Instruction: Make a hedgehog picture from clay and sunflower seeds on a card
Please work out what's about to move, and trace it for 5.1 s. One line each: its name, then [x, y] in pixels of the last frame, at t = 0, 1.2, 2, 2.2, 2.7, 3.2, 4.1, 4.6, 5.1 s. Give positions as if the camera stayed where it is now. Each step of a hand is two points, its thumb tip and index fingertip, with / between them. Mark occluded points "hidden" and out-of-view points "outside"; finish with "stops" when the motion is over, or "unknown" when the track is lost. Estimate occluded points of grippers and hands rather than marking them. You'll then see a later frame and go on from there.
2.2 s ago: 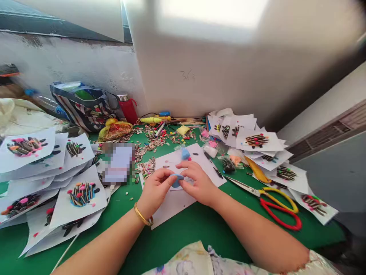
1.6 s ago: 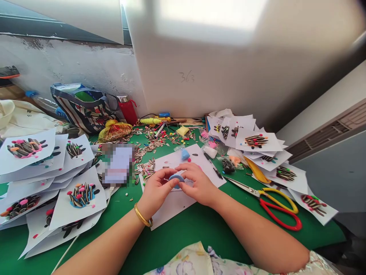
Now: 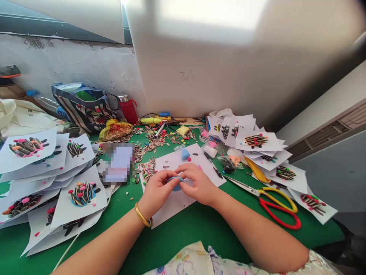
flat blue clay disc: [177, 182] [180, 182] [179, 181] [180, 182] [178, 183] [177, 182] [178, 180] [193, 163] [189, 170]
left hand: [180, 179]/[180, 178] [178, 180]/[182, 171] [178, 179]/[179, 180] [179, 179]/[180, 177] [179, 180]/[179, 178] [175, 176]/[177, 177] [180, 179]/[178, 173] [174, 175]/[175, 172] [195, 215]/[198, 197]
right hand: [181, 184]/[180, 184] [184, 180]/[180, 179] [183, 179]/[181, 177] [182, 179]/[181, 179] [181, 182]/[179, 180] [180, 182]/[178, 179] [181, 180]/[180, 180] [194, 163]/[193, 163] [191, 168]/[190, 168]

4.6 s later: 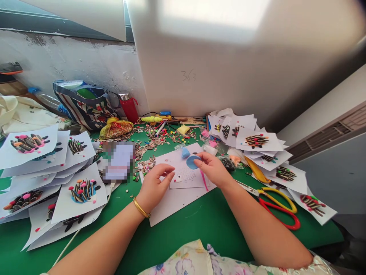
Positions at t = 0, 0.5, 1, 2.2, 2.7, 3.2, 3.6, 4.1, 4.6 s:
flat blue clay disc: [193, 162] [189, 169] [184, 176] stops
left hand: [174, 173]/[175, 170] [194, 213]/[198, 195] [192, 212]/[195, 195] [194, 206]/[191, 182] [188, 188]/[189, 176] [184, 188]/[187, 178] [184, 186]/[186, 178] [187, 190]/[187, 176] [188, 190]/[187, 173]
right hand: [194, 161]/[193, 162] [191, 167]/[190, 167] [187, 172]/[186, 172] [193, 167]/[190, 169] [195, 169]/[190, 167] [194, 174]/[185, 169] [194, 175]/[183, 169] stops

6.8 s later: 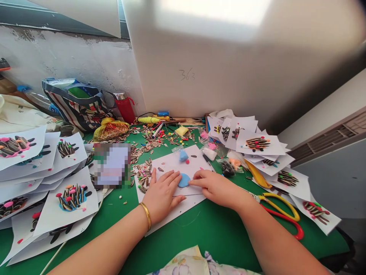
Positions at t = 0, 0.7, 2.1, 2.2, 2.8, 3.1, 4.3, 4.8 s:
left hand: [185, 196]/[184, 178] [182, 192]/[184, 178] [181, 191]/[184, 178] [181, 191]/[184, 178] [180, 191]/[184, 178] [180, 190]/[184, 177] [178, 190]/[178, 173] [179, 191]/[178, 174]
right hand: [204, 188]/[187, 186] [186, 186]/[191, 183] [187, 181]/[194, 180] [187, 179]/[194, 179] [185, 182]/[194, 179] [187, 184]/[194, 178] [190, 188]/[184, 183] [188, 192]/[181, 186]

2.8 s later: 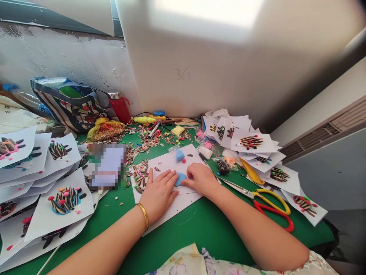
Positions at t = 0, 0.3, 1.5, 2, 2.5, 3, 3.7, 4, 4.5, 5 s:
left hand: [177, 190]/[181, 177] [176, 190]/[180, 177] [175, 190]/[174, 173] stops
right hand: [182, 182]/[190, 178] [184, 184]/[191, 177] [187, 187]/[180, 182] [185, 191]/[177, 186] [182, 192]/[176, 187] [179, 188]/[174, 182] [179, 183]/[173, 177] [179, 181]/[173, 175] [178, 182]/[173, 176] [177, 184]/[171, 180]

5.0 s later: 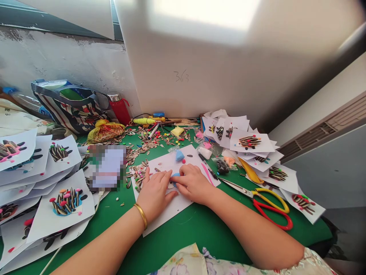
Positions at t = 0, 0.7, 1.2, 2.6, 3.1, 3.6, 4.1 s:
right hand: [178, 184]/[171, 180] [183, 178]/[176, 173] [180, 187]/[173, 184] [177, 181]/[177, 164] [181, 177]/[184, 158] [183, 178]/[185, 159] [183, 181]/[184, 161]

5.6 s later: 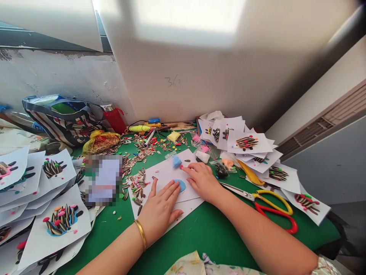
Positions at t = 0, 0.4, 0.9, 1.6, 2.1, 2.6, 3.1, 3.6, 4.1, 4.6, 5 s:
small plastic bag of black clay: [221, 171] [221, 171] [221, 171] [212, 166] [205, 162] [180, 189] [178, 197] [181, 199] [188, 177] [191, 173] [194, 169]
tiny pinch of black clay: hidden hidden hidden hidden hidden hidden hidden hidden [166, 186] [169, 194] hidden
left hand: [182, 209]/[185, 189] [182, 207]/[183, 189] [173, 200]/[174, 185] [173, 199]/[174, 184] [174, 197]/[174, 183] [168, 193]/[172, 188] [174, 198]/[176, 194] [174, 199]/[174, 202] [162, 188]/[166, 187] [167, 192]/[164, 195] [174, 197]/[172, 205]
right hand: [189, 178]/[182, 170] [185, 186]/[178, 182] [186, 188]/[175, 181] [208, 164]/[213, 161] [204, 167]/[204, 167] [179, 194]/[176, 186] [180, 195]/[175, 192] [181, 193]/[174, 191] [190, 176]/[184, 170] [200, 169]/[191, 160] [174, 208]/[166, 198]

